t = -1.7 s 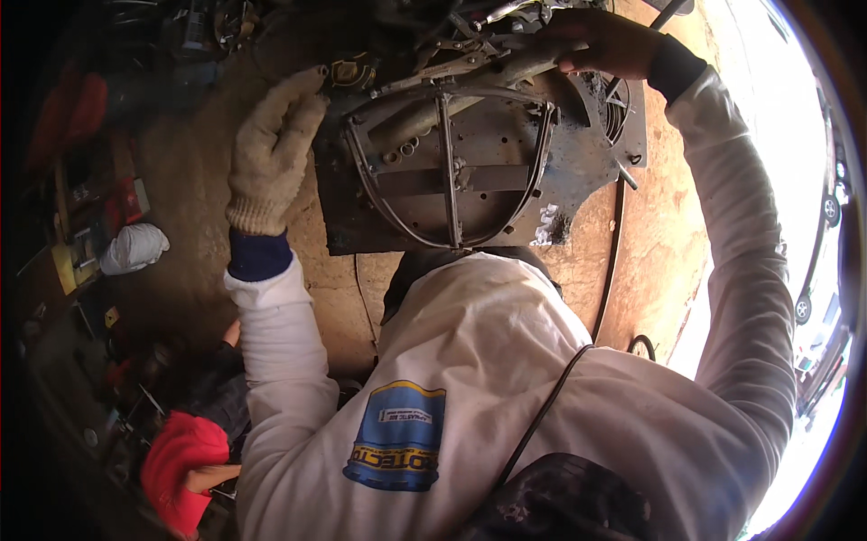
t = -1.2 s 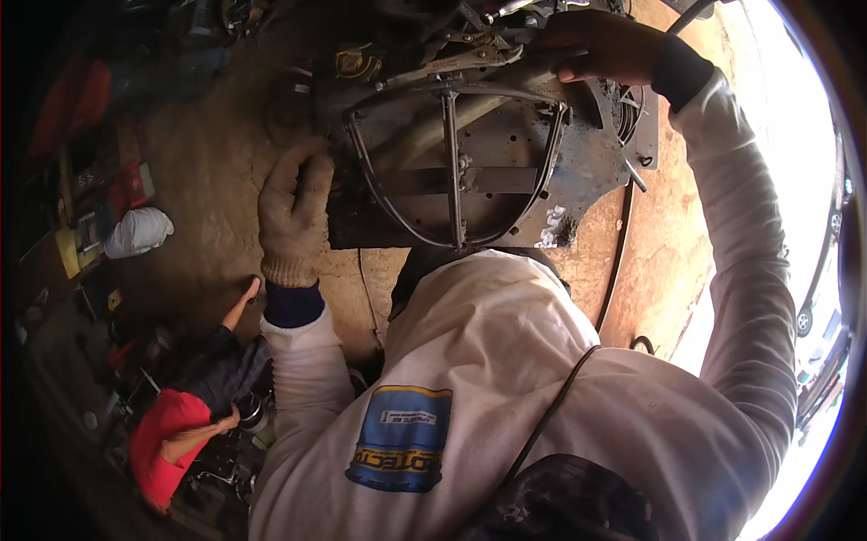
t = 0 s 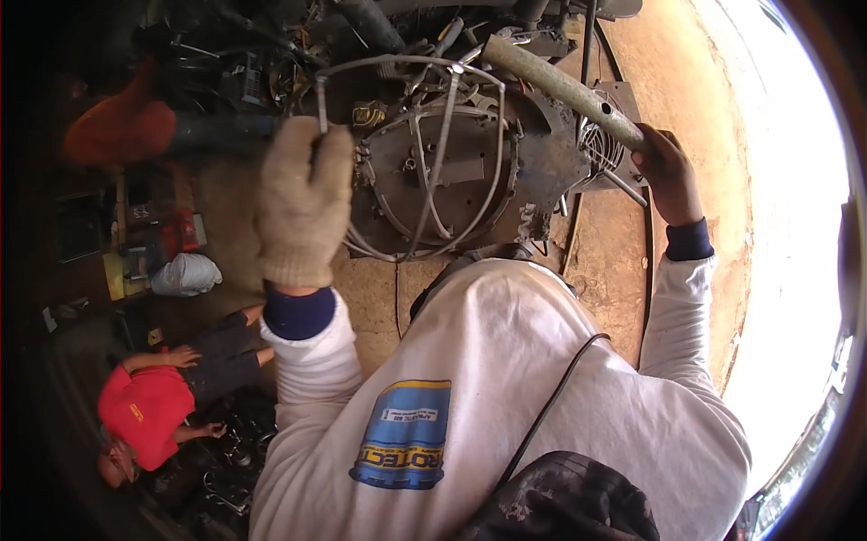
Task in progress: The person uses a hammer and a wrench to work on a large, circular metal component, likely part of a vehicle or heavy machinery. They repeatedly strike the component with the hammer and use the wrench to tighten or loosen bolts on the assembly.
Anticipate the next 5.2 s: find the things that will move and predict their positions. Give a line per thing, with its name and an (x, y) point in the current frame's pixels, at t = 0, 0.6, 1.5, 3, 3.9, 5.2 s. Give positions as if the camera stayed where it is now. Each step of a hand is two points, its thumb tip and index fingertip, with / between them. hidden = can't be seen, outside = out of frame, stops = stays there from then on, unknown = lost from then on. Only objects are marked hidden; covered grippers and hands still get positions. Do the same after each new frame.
grey metal pipe: (569, 92) (568, 88) (436, 138) (440, 168) (440, 180) (443, 180)
curved welded wire frame: (413, 151) (407, 31) (400, 74) (400, 74) (400, 74) (408, 62)
left hand: (338, 133)/(330, 141) (369, 32)/(346, 39) (365, 178)/(361, 176) (347, 179)/(370, 177) (356, 203)/(368, 188) (355, 61)/(366, 50)
right hand: (636, 152)/(635, 125) (637, 135)/(636, 107) (517, 103)/(493, 86) (541, 144)/(536, 153) (536, 157)/(540, 165) (497, 34)/(487, 18)

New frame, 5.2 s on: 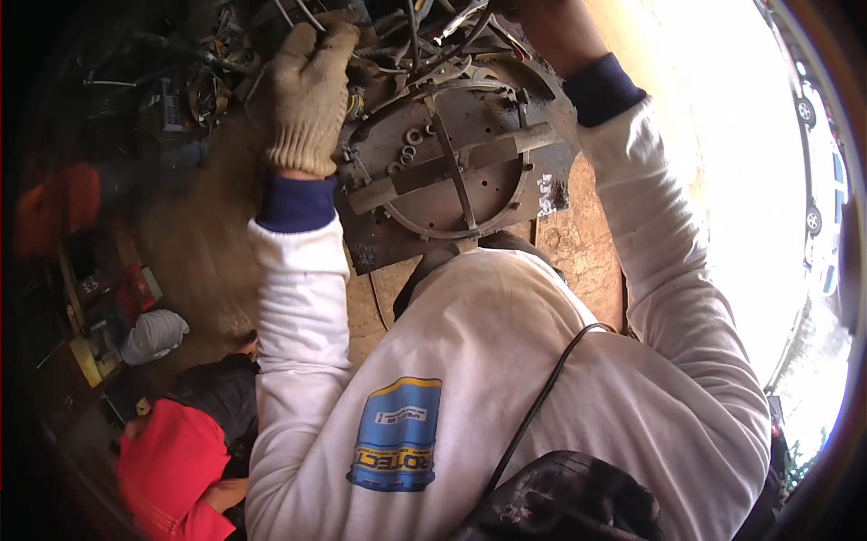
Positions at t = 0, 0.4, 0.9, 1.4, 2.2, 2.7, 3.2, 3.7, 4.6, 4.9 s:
grey metal pipe: (454, 164) (454, 164) (454, 164) (448, 143) (463, 150) (462, 144) (449, 152) (444, 155) (463, 156) (460, 150)
curved welded wire frame: (409, 30) (551, 90) (563, 158) (518, 158) (483, 160) (485, 154) (457, 153) (430, 153) (440, 156) (443, 162)
left hand: (351, 29)/(357, 17) (534, 146)/(531, 136) (573, 260)/(567, 233) (369, 198)/(359, 157) (374, 196)/(370, 169) (403, 187)/(385, 163) (402, 187)/(390, 161) (391, 189)/(384, 168) (407, 191)/(375, 155) (401, 177)/(375, 155)
right hand: outside (590, 165)/(660, 106) (633, 196)/(606, 187) (581, 193)/(563, 193) (533, 209)/(515, 206) (528, 208)/(512, 202) (483, 199)/(472, 199) (460, 201)/(450, 198) (493, 192)/(503, 181) (533, 152)/(533, 121)

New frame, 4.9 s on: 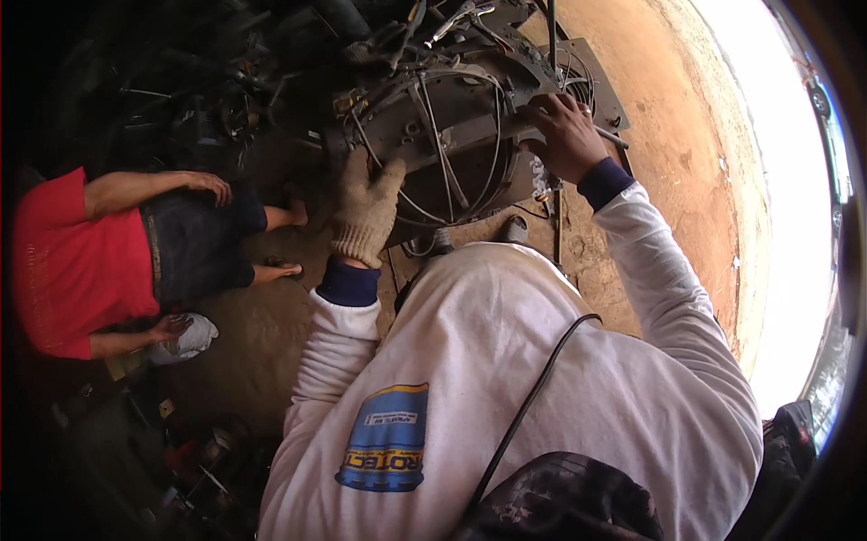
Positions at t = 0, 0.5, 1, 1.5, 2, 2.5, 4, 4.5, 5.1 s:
grey metal pipe: (461, 145) (443, 150) (440, 155) (437, 158) (442, 159) (448, 153) (441, 149) (423, 147) (416, 143)
curved welded wire frame: (431, 141) (431, 141) (431, 141) (433, 143) (431, 143) (430, 137) (400, 160) (403, 162) (425, 153)
left hand: (397, 163)/(376, 147) (357, 173)/(344, 163) (364, 192)/(351, 172) (373, 185)/(360, 164) (398, 171)/(384, 167) (407, 172)/(384, 152) (372, 189)/(352, 158) (377, 188)/(348, 163) (400, 188)/(344, 156)
right hand: (526, 138)/(522, 109) (509, 137)/(504, 110) (512, 149)/(513, 132) (447, 191)/(465, 188) (451, 191)/(459, 185) (449, 191)/(452, 179) (414, 215)/(425, 206) (514, 138)/(506, 99) (507, 131)/(503, 95)

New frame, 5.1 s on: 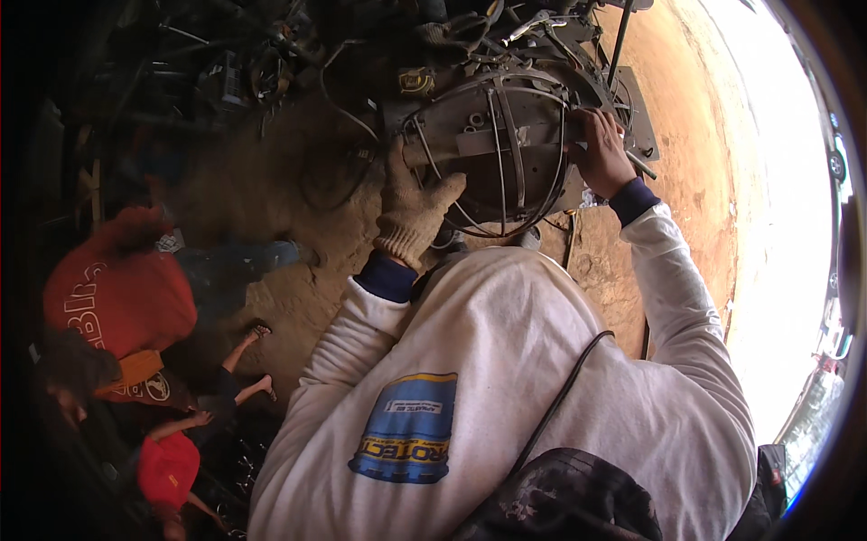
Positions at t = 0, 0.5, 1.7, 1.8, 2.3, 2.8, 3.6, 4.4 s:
grey metal pipe: (490, 141) (503, 143) (538, 153) (538, 153) (538, 153) (538, 153) (538, 153) (513, 146)
curved welded wire frame: (490, 151) (506, 152) (504, 148) (505, 145) (502, 138) (498, 138) (509, 142) (510, 138)
left hand: (461, 181)/(404, 136) (458, 186)/(405, 149) (460, 157)/(441, 142) (460, 156)/(440, 140) (455, 147)/(427, 121) (455, 163)/(431, 127) (450, 117)/(434, 93) (433, 171)/(425, 144)
right hand: (565, 147)/(570, 112) (590, 158)/(609, 130) (559, 160)/(551, 169) (559, 157)/(550, 166) (557, 151)/(565, 152) (547, 184)/(548, 179) (557, 176)/(560, 176) (585, 146)/(589, 126)

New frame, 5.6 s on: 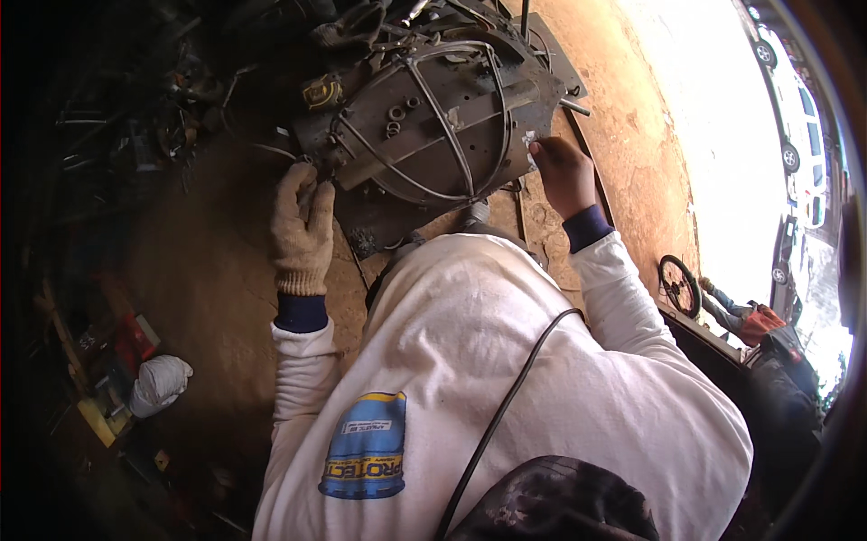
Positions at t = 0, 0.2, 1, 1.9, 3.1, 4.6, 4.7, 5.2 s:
curved welded wire frame: (433, 122) (433, 122) (433, 122) (433, 119) (430, 124) (424, 122) (424, 120) (397, 127)
left hand: (335, 187)/(315, 166) (372, 172)/(341, 149) (384, 167)/(351, 153) (366, 185)/(346, 164) (484, 178)/(382, 176) (474, 198)/(462, 170) (475, 197)/(462, 171) (465, 210)/(438, 196)
right hand: (530, 147)/(535, 146) (509, 164)/(518, 170) (507, 142)/(521, 150) (495, 156)/(498, 158) (559, 118)/(555, 118) (572, 163)/(570, 158) (571, 158)/(568, 153) (560, 57)/(554, 58)

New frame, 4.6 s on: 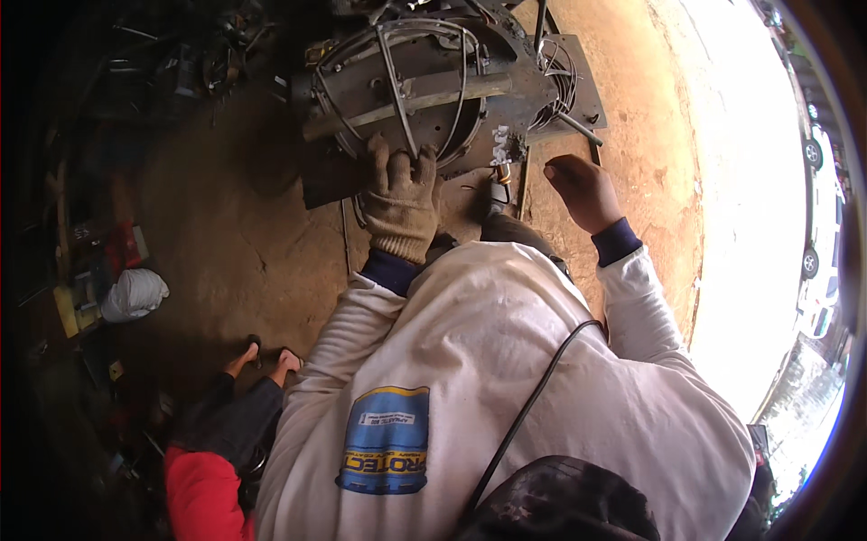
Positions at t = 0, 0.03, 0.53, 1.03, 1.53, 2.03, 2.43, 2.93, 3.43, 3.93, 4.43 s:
curved welded wire frame: (396, 92) (395, 91) (374, 98) (362, 114) (364, 126) (374, 126) (389, 114) (400, 110) stops
left hand: (437, 181)/(429, 149) (438, 180)/(428, 150) (426, 191)/(401, 170) (428, 191)/(397, 173) (428, 191)/(398, 182) (429, 195)/(402, 178) (435, 194)/(417, 174) (445, 179)/(428, 171) stops
right hand: (550, 172)/(551, 168) (550, 166)/(551, 163) (566, 67)/(564, 69) (560, 126)/(567, 121) (564, 143)/(567, 138) (563, 123)/(564, 120) (421, 20)/(397, 13) (401, 93)/(360, 86) (389, 95)/(371, 93) (393, 104)/(390, 108) (388, 96)/(367, 97)

